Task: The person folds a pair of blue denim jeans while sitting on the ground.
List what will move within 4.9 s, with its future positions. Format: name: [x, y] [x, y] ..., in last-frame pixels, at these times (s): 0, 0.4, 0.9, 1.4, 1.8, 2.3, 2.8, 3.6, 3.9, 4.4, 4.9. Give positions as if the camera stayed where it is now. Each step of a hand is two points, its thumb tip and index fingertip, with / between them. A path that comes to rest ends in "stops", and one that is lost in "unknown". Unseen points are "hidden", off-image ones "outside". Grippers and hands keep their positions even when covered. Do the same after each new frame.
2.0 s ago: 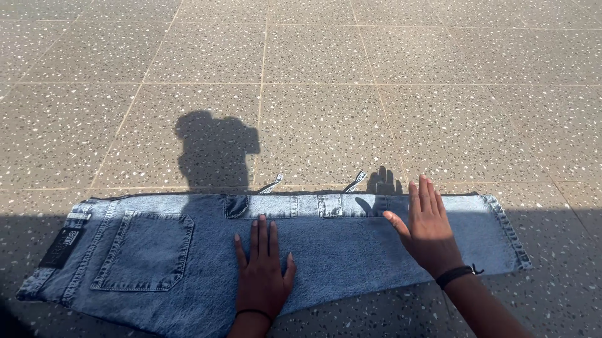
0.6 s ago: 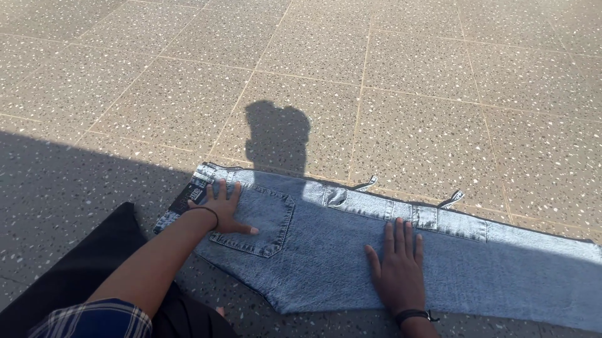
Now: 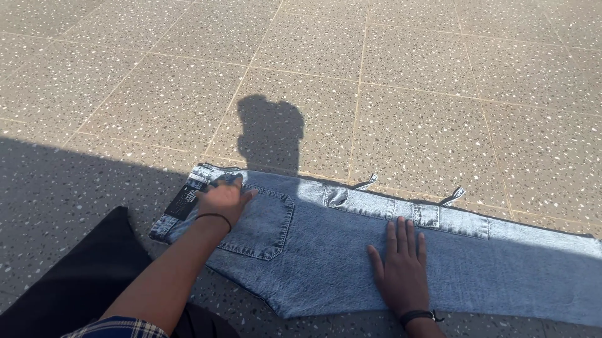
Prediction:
left hand: [257, 197]/[235, 179] [209, 176]/[213, 163] [210, 168]/[215, 160] [301, 205]/[297, 181] [257, 184]/[235, 154] [236, 225]/[229, 183] [230, 234]/[218, 189] [233, 233]/[221, 192] [257, 232]/[248, 190] [336, 247]/[319, 185] [337, 249]/[317, 185]
right hand: [371, 248]/[393, 222] [369, 246]/[390, 222] [368, 248]/[389, 224] [368, 247]/[389, 223] [368, 248]/[389, 225] [318, 264]/[356, 228] [210, 260]/[249, 221] [363, 251]/[388, 224] [379, 255]/[405, 231] [378, 252]/[406, 227] [418, 249]/[460, 234]

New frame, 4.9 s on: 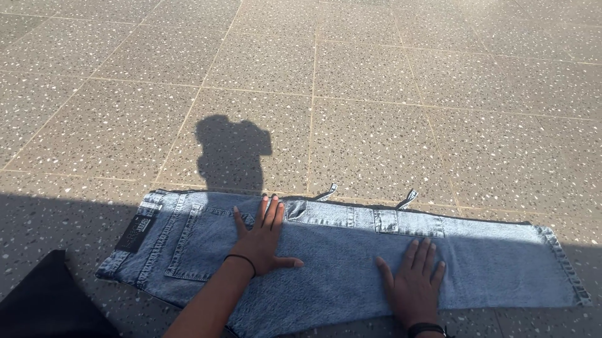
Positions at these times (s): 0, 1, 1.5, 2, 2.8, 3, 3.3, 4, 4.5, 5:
blue denim jeans: [318, 259] [318, 259] [295, 251] [309, 248] [280, 255] stops
left hand: [302, 271]/[279, 207] [361, 292]/[352, 248] [360, 292]/[351, 248] [360, 293]/[350, 249] [350, 260]/[347, 254] [348, 263]/[344, 254] [343, 262]/[338, 239] [327, 247]/[318, 244] [330, 245]/[314, 222] [378, 271]/[351, 230]
right hand: [382, 262]/[419, 242] [460, 233]/[487, 218] [533, 253]/[573, 262] [545, 237]/[576, 239] [393, 241]/[425, 220] [383, 250]/[416, 224] [374, 252]/[412, 223] [355, 260]/[388, 222] [382, 240]/[412, 215] [366, 248]/[393, 216]

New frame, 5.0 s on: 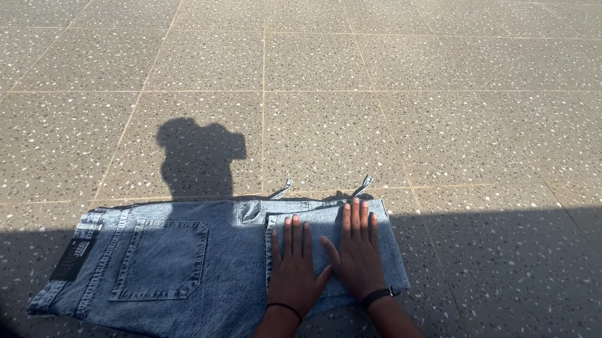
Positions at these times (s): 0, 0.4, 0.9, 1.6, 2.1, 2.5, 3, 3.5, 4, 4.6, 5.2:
blue denim jeans: [229, 260] [229, 260] [234, 259] [317, 276] [263, 277] [268, 261] [250, 266] [255, 263] [260, 264] [249, 274] [249, 274]
left hand: [334, 261]/[304, 223] [333, 263]/[306, 224] [342, 276]/[307, 227] [190, 257]/[195, 250] [206, 240]/[214, 246] [209, 236]/[203, 227] [196, 226]/[199, 223] [198, 224]/[200, 219] [209, 225]/[208, 224] [255, 246]/[233, 208] [256, 251]/[233, 213]
right hand: [320, 240]/[345, 205] [326, 244]/[340, 211] [388, 256]/[399, 257] [451, 221]/[468, 215] [149, 325]/[163, 298] [291, 283]/[320, 250] [309, 259]/[339, 233] [301, 231]/[319, 202] [302, 223]/[325, 208] [242, 245]/[273, 209] [302, 269]/[339, 240]

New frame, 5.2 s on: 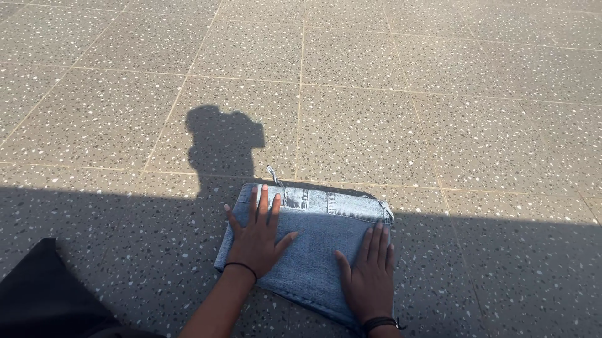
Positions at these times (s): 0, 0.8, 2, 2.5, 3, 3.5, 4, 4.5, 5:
blue denim jeans: [310, 252] [320, 254] [327, 259] [326, 254] [324, 250] [329, 259] stops
left hand: [295, 233]/[276, 197] [245, 264]/[255, 229] [257, 244]/[243, 254] [265, 242]/[249, 243] [257, 239]/[244, 242] [314, 261]/[287, 227] stops
right hand: [338, 253]/[374, 229] [368, 312]/[375, 294] [374, 271]/[400, 238] [358, 315]/[342, 269] [334, 315]/[324, 274] [324, 272]/[334, 254] [348, 258]/[378, 233] [324, 247]/[361, 221] [314, 233]/[332, 202]

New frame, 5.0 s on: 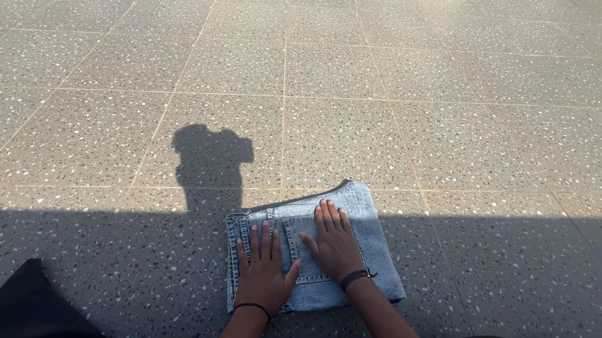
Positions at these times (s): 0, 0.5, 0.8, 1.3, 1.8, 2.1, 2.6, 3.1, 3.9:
left hand: [298, 263]/[273, 231] [309, 252]/[294, 222] [305, 246]/[293, 219] [299, 248]/[300, 223] [300, 247]/[300, 222] [310, 257]/[305, 230] [250, 256]/[233, 231] [280, 336]/outside outside
right hand: [301, 236]/[319, 206] [332, 239]/[353, 214] [324, 232]/[348, 210] [324, 227]/[331, 205] [337, 221]/[360, 199] [331, 280]/[361, 250] [382, 322]/[408, 286] [390, 267]/[404, 257] [364, 283]/[375, 268]

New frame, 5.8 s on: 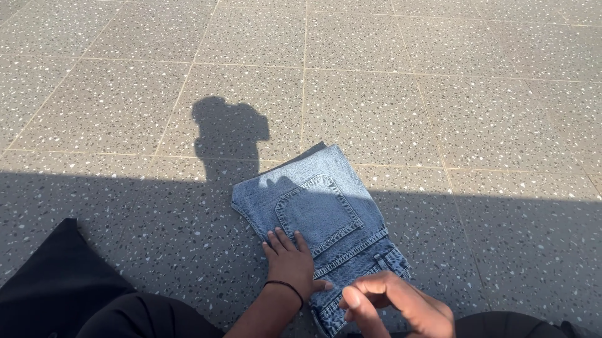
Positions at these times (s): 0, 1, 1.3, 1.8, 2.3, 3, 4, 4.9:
blue denim jeans: [318, 230] [318, 230] [318, 230] [318, 230] [318, 230] [350, 214] [271, 226] [304, 235]
left hand: [330, 290]/[293, 232] [373, 197]/[330, 161] [368, 198]/[325, 152] [365, 191]/[323, 157] [336, 194]/[316, 162] [358, 240]/[319, 206] [146, 199]/[128, 189] [182, 201]/[174, 189]
right hand: [350, 309]/[362, 291] [350, 291]/[367, 244] [348, 296]/[366, 246] [347, 295]/[366, 246] [357, 291]/[368, 239] [422, 238]/[451, 240] [415, 232]/[440, 233] [349, 252]/[372, 221]

